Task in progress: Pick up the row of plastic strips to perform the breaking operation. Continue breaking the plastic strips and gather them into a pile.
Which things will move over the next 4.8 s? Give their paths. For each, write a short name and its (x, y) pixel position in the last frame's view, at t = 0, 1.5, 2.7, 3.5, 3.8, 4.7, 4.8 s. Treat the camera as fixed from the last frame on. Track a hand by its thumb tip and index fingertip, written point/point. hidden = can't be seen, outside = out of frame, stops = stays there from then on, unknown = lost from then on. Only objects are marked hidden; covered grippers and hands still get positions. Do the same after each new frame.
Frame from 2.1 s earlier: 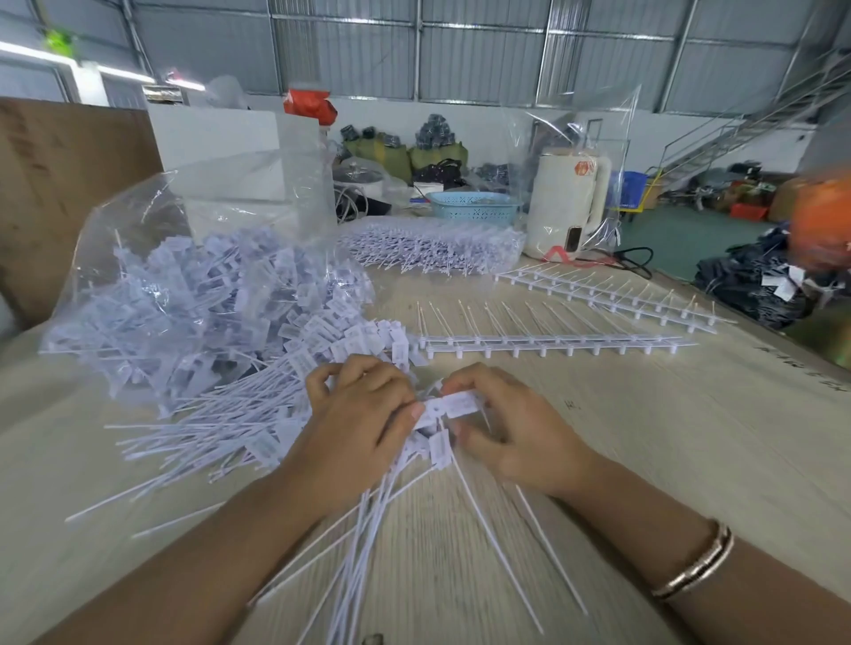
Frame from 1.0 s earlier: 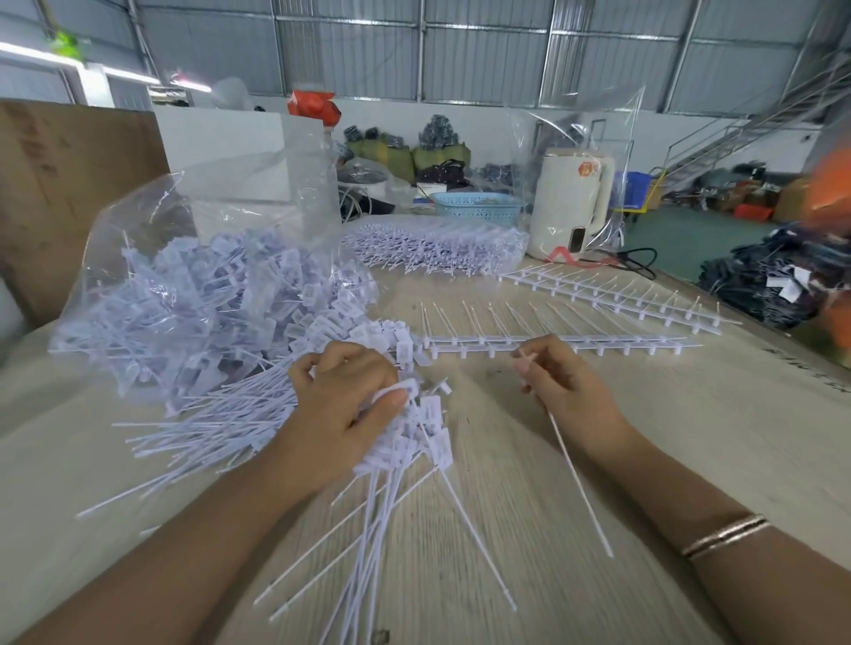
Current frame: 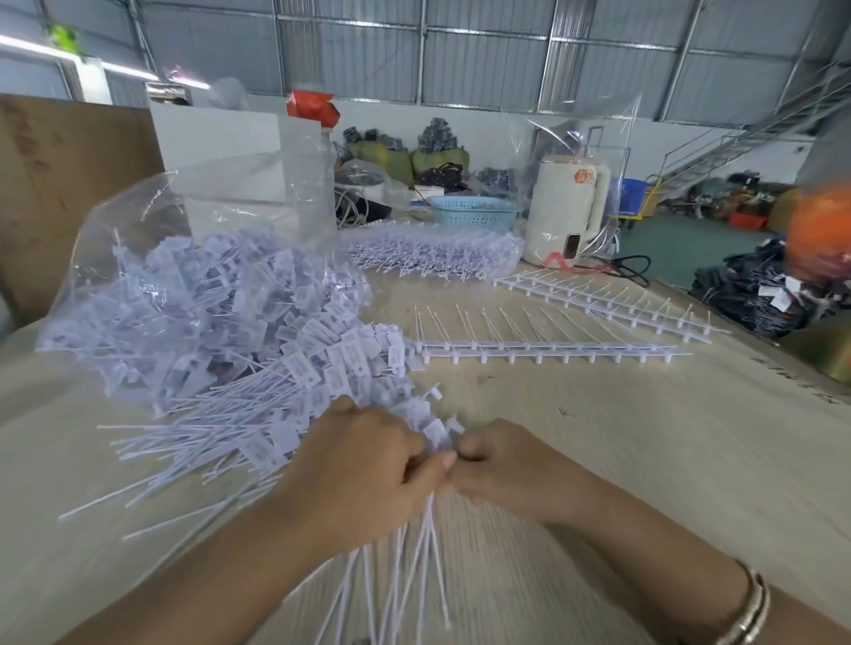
bunch of loose white plastic ties: (406, 485) (373, 397) (331, 419) (299, 414) (301, 426) (291, 398) (274, 395)
left hand: (452, 448)/(393, 471) (367, 393)/(367, 380) (228, 361)/(229, 329) (257, 345)/(236, 333) (312, 356)/(295, 339) (401, 455)/(424, 426) (383, 441)/(406, 416)
right hand: (436, 465)/(461, 509) (521, 370)/(497, 356) (398, 460)/(394, 364) (378, 399)/(379, 329) (376, 471)/(337, 383) (456, 343)/(442, 326) (466, 339)/(451, 324)

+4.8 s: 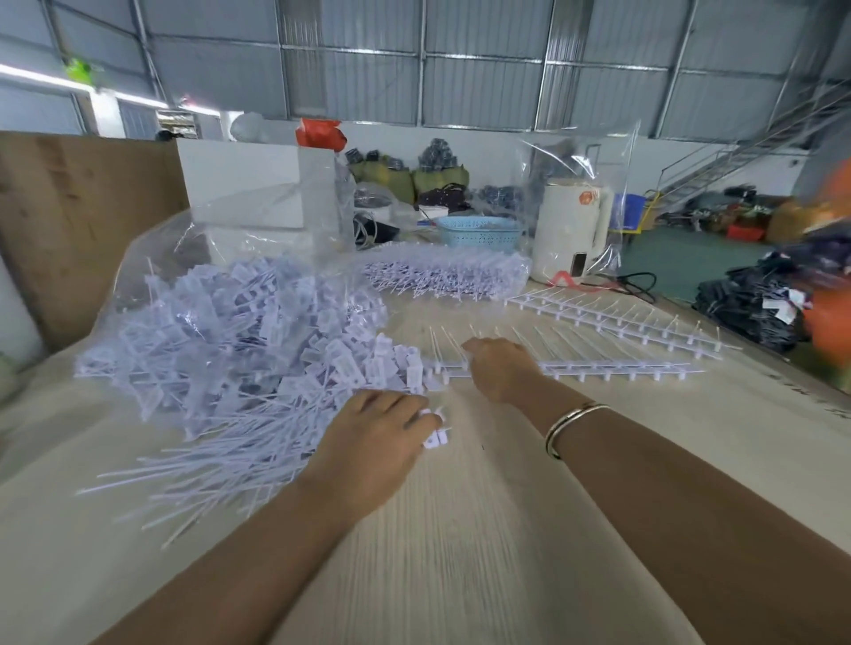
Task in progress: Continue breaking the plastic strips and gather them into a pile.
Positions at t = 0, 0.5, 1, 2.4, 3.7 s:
row of white plastic ties: (564, 364) (566, 369) (574, 374) (565, 388) (566, 381)
row of white plastic ties: (564, 372) (564, 375) (589, 411) stops
left hand: (408, 465)/(430, 439) (422, 449)/(436, 424) (428, 439)/(442, 426) (434, 356)/(443, 350) (458, 342)/(457, 314)
right hand: (483, 361)/(467, 346) (478, 362)/(478, 365) (485, 359)/(477, 359) (531, 401)/(509, 348) (669, 427)/(660, 431)

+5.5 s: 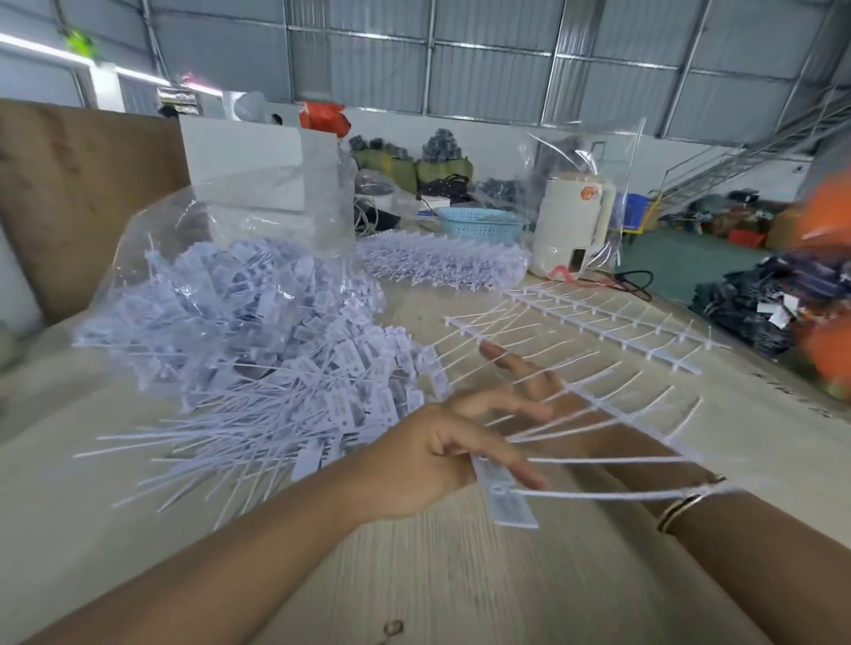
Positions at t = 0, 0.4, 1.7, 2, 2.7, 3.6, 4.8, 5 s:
row of white plastic ties: (512, 432) (482, 422) (508, 413) (501, 403) (532, 405) (518, 373) (497, 457) (475, 451)
row of white plastic ties: hidden (568, 385) (570, 389) (570, 389) (570, 389) (550, 347) (520, 433) (520, 433)
left hand: (487, 470)/(543, 468) (471, 503)/(498, 504) (401, 422)/(429, 413) (427, 423)/(441, 369) (388, 377)/(398, 375) (345, 392)/(365, 389) (453, 437)/(451, 369) (441, 433)/(427, 369)

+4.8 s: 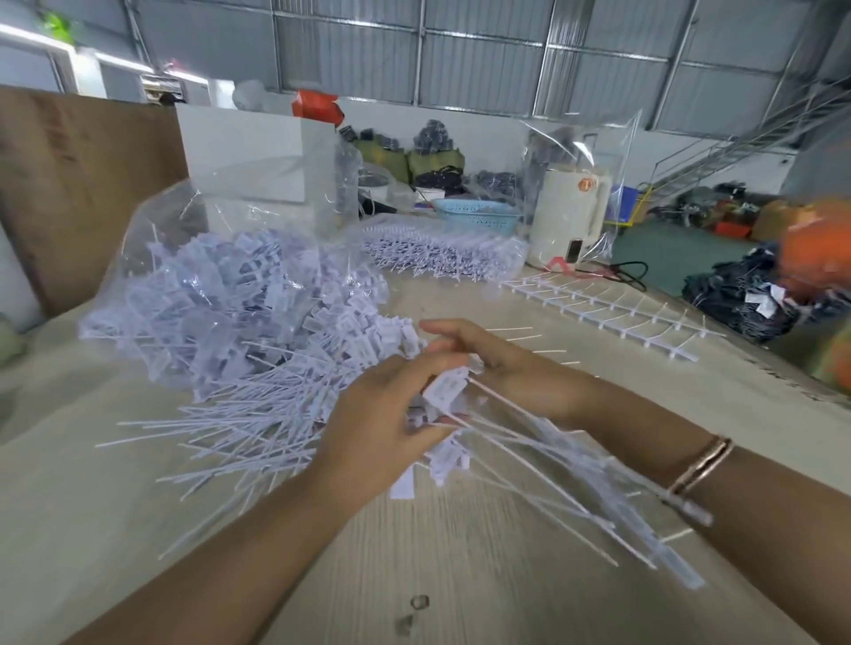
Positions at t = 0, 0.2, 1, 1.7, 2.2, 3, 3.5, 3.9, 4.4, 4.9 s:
row of white plastic ties: (512, 439) (493, 433) (498, 447) (542, 428) (544, 478) (565, 420) (572, 419) (575, 427) (564, 426) (594, 428)
row of white plastic ties: (545, 399) (545, 399) (519, 366) (554, 377) stops
left hand: (469, 421)/(468, 354) (460, 416)/(444, 355) (473, 433)/(471, 374) (459, 409)/(478, 354) (425, 381)/(431, 353) (417, 398)/(426, 384) (447, 408)/(440, 395) (434, 420)/(429, 415) (427, 397)/(431, 404) (446, 427)/(439, 421)
right hand: (439, 393)/(417, 332) (516, 370)/(498, 366) (515, 368)/(490, 357) (506, 358)/(506, 398) (449, 407)/(447, 421) (468, 404)/(463, 384) (452, 418)/(456, 396) (443, 420)/(438, 414) (453, 390)/(433, 399) (460, 410)/(456, 392)

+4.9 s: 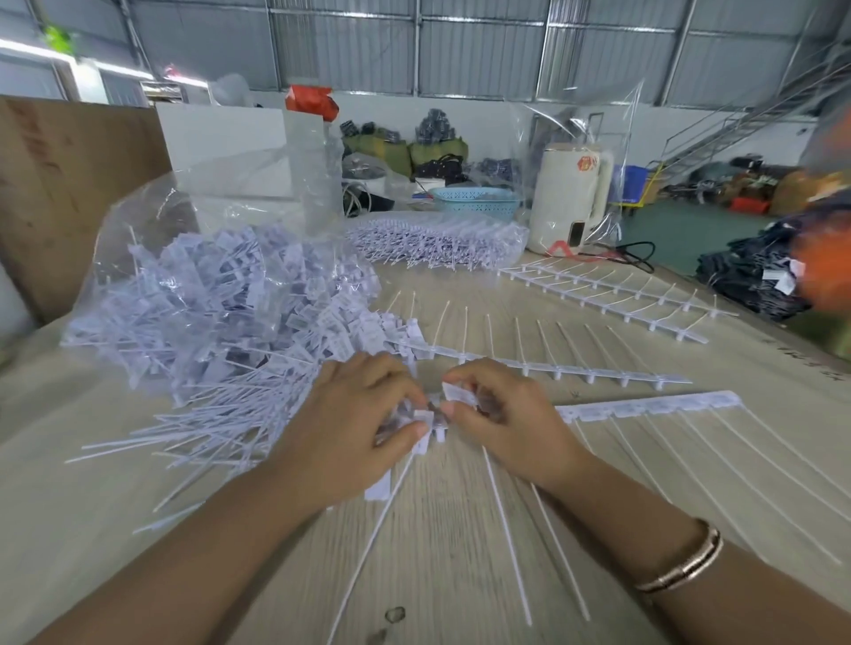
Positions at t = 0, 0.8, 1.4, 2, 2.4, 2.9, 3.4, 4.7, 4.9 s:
row of white plastic ties: (585, 419) (561, 416) (561, 420) (589, 415) (574, 411) (549, 405) (555, 415) (522, 410) (536, 418)
left hand: (425, 423)/(420, 417) (443, 412)/(434, 419) (428, 417)/(420, 417) (418, 395)/(412, 393) (413, 377)/(405, 356) (416, 390)/(422, 398) (431, 413)/(422, 415) (410, 397)/(399, 416) (421, 404)/(409, 426)
right hand: (443, 404)/(439, 385) (418, 436)/(420, 391) (429, 417)/(423, 406) (461, 390)/(459, 381) (441, 407)/(450, 379) (450, 412)/(441, 375) (436, 412)/(428, 404) (444, 414)/(434, 386) (430, 422)/(433, 398)

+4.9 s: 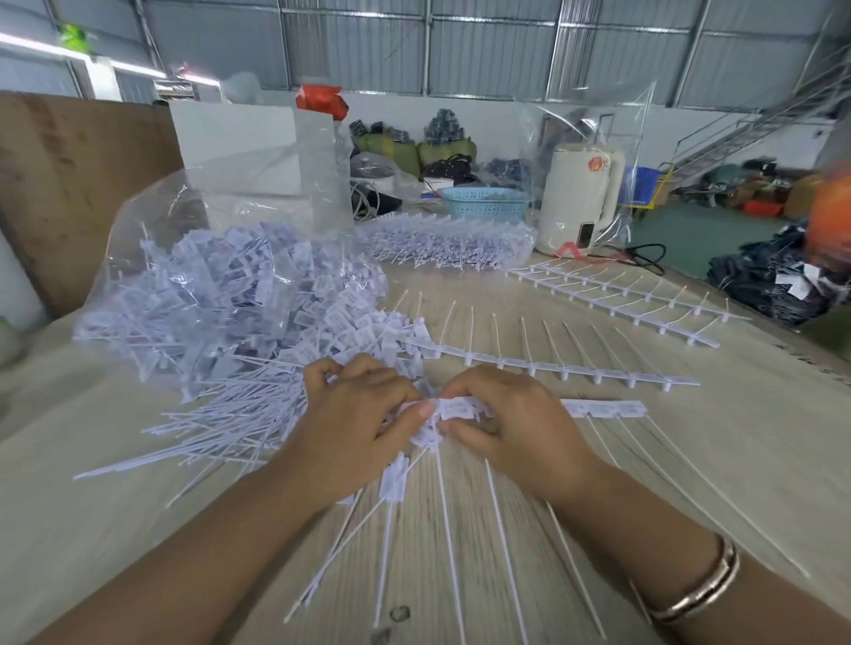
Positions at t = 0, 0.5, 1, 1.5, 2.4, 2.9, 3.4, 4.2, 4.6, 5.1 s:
row of white plastic ties: (545, 419) (550, 421) (544, 421) (516, 417) (539, 420) (502, 411) (491, 416) (499, 421) (494, 424) (474, 421)
left hand: (430, 403)/(417, 425) (435, 400)/(419, 414) (410, 387)/(405, 384) (420, 401)/(409, 417) (417, 400)/(400, 398) (434, 407)/(416, 416) (434, 406)/(416, 415) (408, 383)/(407, 381) (439, 406)/(429, 423) (429, 401)/(418, 416)
right hand: (437, 421)/(441, 398) (437, 403)/(430, 413) (431, 425)/(442, 374) (450, 420)/(445, 386) (457, 403)/(454, 380) (432, 429)/(431, 381) (436, 416)/(432, 402) (435, 425)/(439, 386) (418, 436)/(426, 391) (441, 423)/(441, 401)

